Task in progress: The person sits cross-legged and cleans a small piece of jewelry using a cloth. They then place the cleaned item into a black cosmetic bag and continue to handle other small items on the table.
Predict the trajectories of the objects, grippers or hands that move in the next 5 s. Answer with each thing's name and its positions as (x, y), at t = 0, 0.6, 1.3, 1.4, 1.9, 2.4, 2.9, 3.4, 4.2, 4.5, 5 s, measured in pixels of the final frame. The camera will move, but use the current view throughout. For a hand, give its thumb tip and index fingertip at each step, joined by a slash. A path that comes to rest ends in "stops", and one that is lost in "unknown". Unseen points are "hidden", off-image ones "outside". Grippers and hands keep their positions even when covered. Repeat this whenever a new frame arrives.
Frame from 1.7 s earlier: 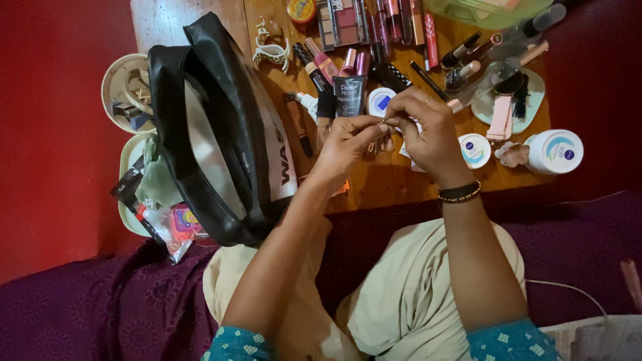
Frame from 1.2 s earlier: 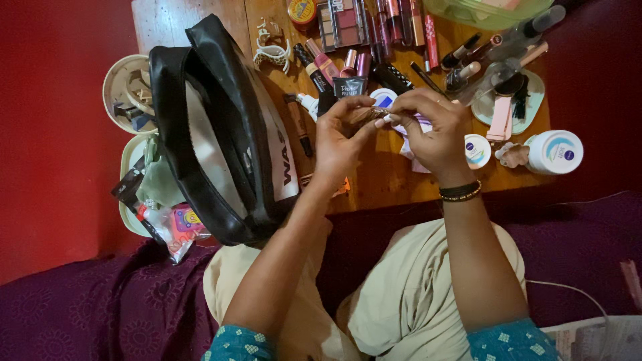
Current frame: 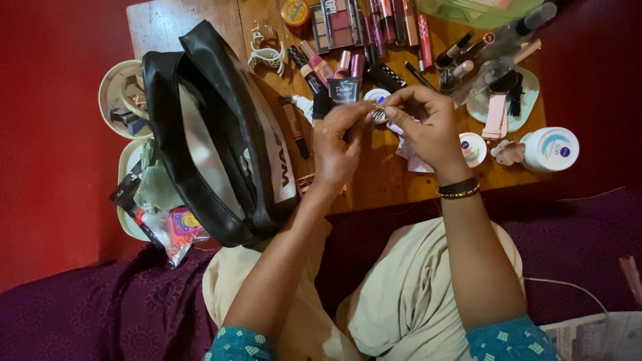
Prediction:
left hand: (368, 116)/(373, 103) (361, 108)/(365, 103) (361, 108)/(360, 108) (359, 105)/(356, 108) (356, 106)/(356, 106) (359, 116)/(355, 103) (361, 116)/(357, 101) (382, 127)/(378, 95) (381, 124)/(381, 109) (381, 126)/(368, 97) (380, 126)/(370, 108)
right hand: (387, 109)/(388, 104) (377, 114)/(378, 106) (386, 105)/(380, 105) (383, 108)/(380, 105) (381, 109)/(382, 103) (385, 104)/(388, 101) (386, 104)/(389, 101) (395, 99)/(396, 95) (394, 101)/(395, 98) (398, 99)/(397, 96) (393, 101)/(391, 98)

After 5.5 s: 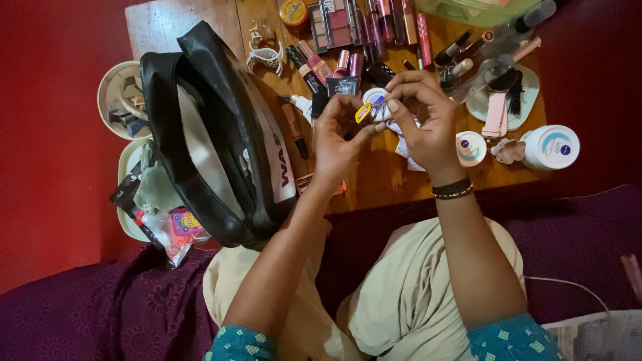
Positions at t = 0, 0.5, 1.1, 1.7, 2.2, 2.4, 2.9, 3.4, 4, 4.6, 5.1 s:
bunch of safety pins with yellow tag: (372, 109) (371, 108) (491, 64) hidden hidden hidden hidden hidden hidden hidden hidden
black wash bag: (218, 138) (218, 138) (218, 138) (218, 138) (218, 138) (218, 138) (218, 138) (231, 150) (252, 133) (271, 125) (275, 125)
left hand: (379, 125)/(363, 112) (370, 123)/(368, 106) (379, 127)/(367, 102) (376, 123)/(369, 106) (379, 126)/(370, 109) (381, 128)/(372, 110) (361, 125)/(353, 104) (180, 136)/(159, 127) (220, 139)/(172, 103) (213, 154)/(184, 100) (224, 155)/(198, 99)
right hand: (391, 102)/(389, 98) (390, 102)/(390, 98) (514, 63)/(512, 61) (496, 102)/(501, 100) (505, 95)/(504, 99) (499, 97)/(510, 92) (504, 77)/(507, 73) (491, 72)/(488, 72) (272, 212)/(262, 203) (309, 173)/(299, 162) (296, 174)/(301, 132)

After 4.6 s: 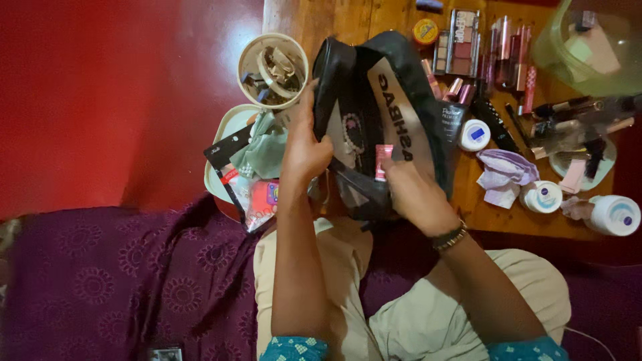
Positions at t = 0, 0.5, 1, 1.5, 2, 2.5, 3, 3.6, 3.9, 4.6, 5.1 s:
black wash bag: (381, 125) (384, 126) (386, 130) (372, 128) (366, 127) (357, 132) (350, 129) stops
pink tube with white cap: (383, 161) (384, 160) (386, 159) (388, 157) (475, 142) (544, 116) (532, 122) (461, 105) (458, 101) (541, 90) (517, 86)
black makeup pencil: hidden hidden hidden (378, 126) (458, 111) (514, 100) (521, 117) (516, 120) (516, 120) hidden hidden
left hand: (321, 137)/(314, 79) (330, 142)/(327, 82) (333, 142)/(326, 86) (329, 134)/(316, 83) (331, 130)/(311, 83) (323, 130)/(316, 92) (319, 126)/(310, 87) stops
right hand: (397, 179)/(388, 167) (369, 175)/(385, 136) (375, 169)/(388, 144) (372, 159)/(383, 119) (454, 143)/(462, 104) (522, 125)/(540, 109) (527, 136)/(534, 127) (455, 112)/(464, 77) (454, 103)/(465, 74) (517, 110)/(540, 74) (510, 96)/(526, 91)

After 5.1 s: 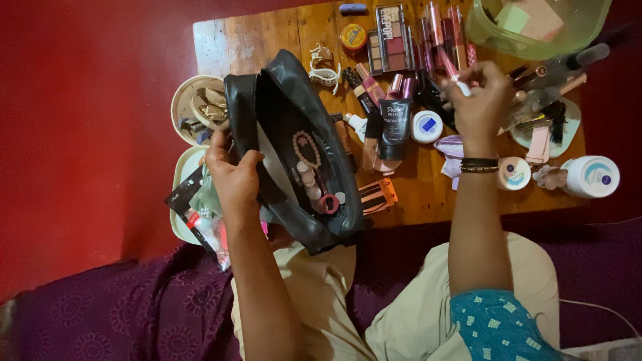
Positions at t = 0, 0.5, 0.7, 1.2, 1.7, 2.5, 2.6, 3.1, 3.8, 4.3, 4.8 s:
black wash bag: (294, 149) (296, 149) (297, 149) (307, 143) (313, 141) (316, 139) (316, 137) (306, 148) stops
pink tube with white cap: (451, 70) (459, 41) (452, 37) stops
red hair tie: (328, 204) (328, 204) (328, 204) (328, 204) (328, 204) (324, 164) (328, 154) (347, 132) (391, 122) (355, 149) (459, 78)
maroon makeup pencil: hidden hidden hidden hidden hidden (311, 168) (311, 159) (307, 137) (314, 141) (318, 143) (428, 63)
left hand: (258, 153)/(243, 121) (259, 153)/(244, 121) (261, 154)/(244, 120) (270, 157)/(248, 112) (264, 158)/(250, 115) (265, 159)/(249, 114) (264, 158)/(249, 116) (294, 150)/(270, 118) (299, 147)/(296, 137) (302, 151)/(300, 139) (298, 146)/(282, 118)
right hand: (448, 80)/(461, 73) (467, 69)/(470, 44) (449, 80)/(455, 44) (383, 109)/(374, 103) (349, 199)/(345, 185) (331, 168)/(323, 163) (330, 158)/(320, 153) (344, 132)/(334, 123) (387, 103)/(380, 108) (347, 143)/(336, 131) (453, 73)/(461, 74)

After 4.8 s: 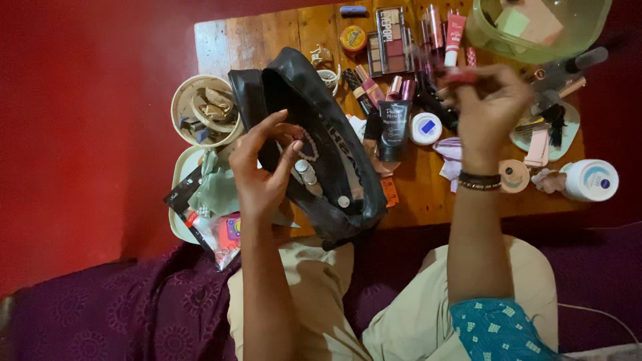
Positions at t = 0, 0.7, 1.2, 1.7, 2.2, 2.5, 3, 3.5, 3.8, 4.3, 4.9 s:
black wash bag: (308, 146) (308, 146) (308, 146) (300, 147) (296, 146) (295, 147) (292, 147) (303, 137) (308, 139) (316, 137) (323, 146)
red hair tie: (460, 77) (476, 83) (474, 86) (453, 98) (365, 123) (345, 95) (326, 96) stops
maroon makeup pencil: (429, 62) (462, 96) (461, 96) hidden hidden hidden hidden hidden hidden hidden hidden
pale pink bead bracelet: (304, 144) (304, 144) (304, 144) (304, 144) (304, 144) (304, 144) (304, 144) hidden hidden hidden (321, 152)
left hand: (300, 143)/(284, 114) (295, 142)/(288, 122) (297, 141)/(288, 121) (259, 152)/(266, 118) (253, 154)/(257, 114) (255, 155)/(259, 116) (258, 157)/(265, 116) (291, 157)/(306, 132) (298, 162)/(317, 137) stops
right hand: (454, 72)/(462, 74) (477, 83)/(486, 86) (475, 84)/(484, 88) (451, 91)/(465, 90) (369, 118)/(377, 116) (350, 118)/(351, 102) (349, 136)/(341, 130) (329, 183)/(330, 164) (321, 172)/(311, 148) (323, 173)/(317, 153) (327, 163)/(321, 150)

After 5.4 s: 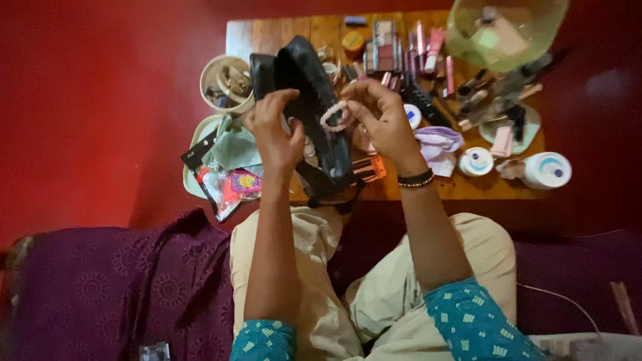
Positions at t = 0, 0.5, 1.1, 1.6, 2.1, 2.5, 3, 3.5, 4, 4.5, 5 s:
black wash bag: (303, 115) (303, 169) stops
pale pink bead bracelet: (336, 116) (396, 140) (380, 135) (385, 134) (391, 126) (389, 115) (398, 115) (402, 133) (413, 140) (415, 138) (407, 137)
lilac cloth: (438, 147) (438, 147) (438, 147) (417, 147) (452, 146) (453, 125) (432, 130) (428, 139) (435, 139) (444, 140) (465, 124)
left hand: (293, 121)/(294, 95) (383, 149)/(388, 134) (383, 132)/(386, 139) (390, 149)/(394, 125) (396, 146)/(384, 108) (387, 144)/(380, 103) (401, 141)/(394, 106) (406, 137)/(404, 113) (405, 157)/(419, 122) (408, 146)/(419, 121) (401, 130)/(407, 111)
right hand: (348, 101)/(343, 95) (413, 135)/(407, 123) (422, 128)/(424, 123) (410, 156)/(426, 124) (453, 140)/(461, 131) (461, 108)/(476, 91) (441, 119)/(439, 110) (409, 137)/(411, 125) (410, 132)/(411, 131) (419, 131)/(421, 126) (470, 112)/(476, 95)

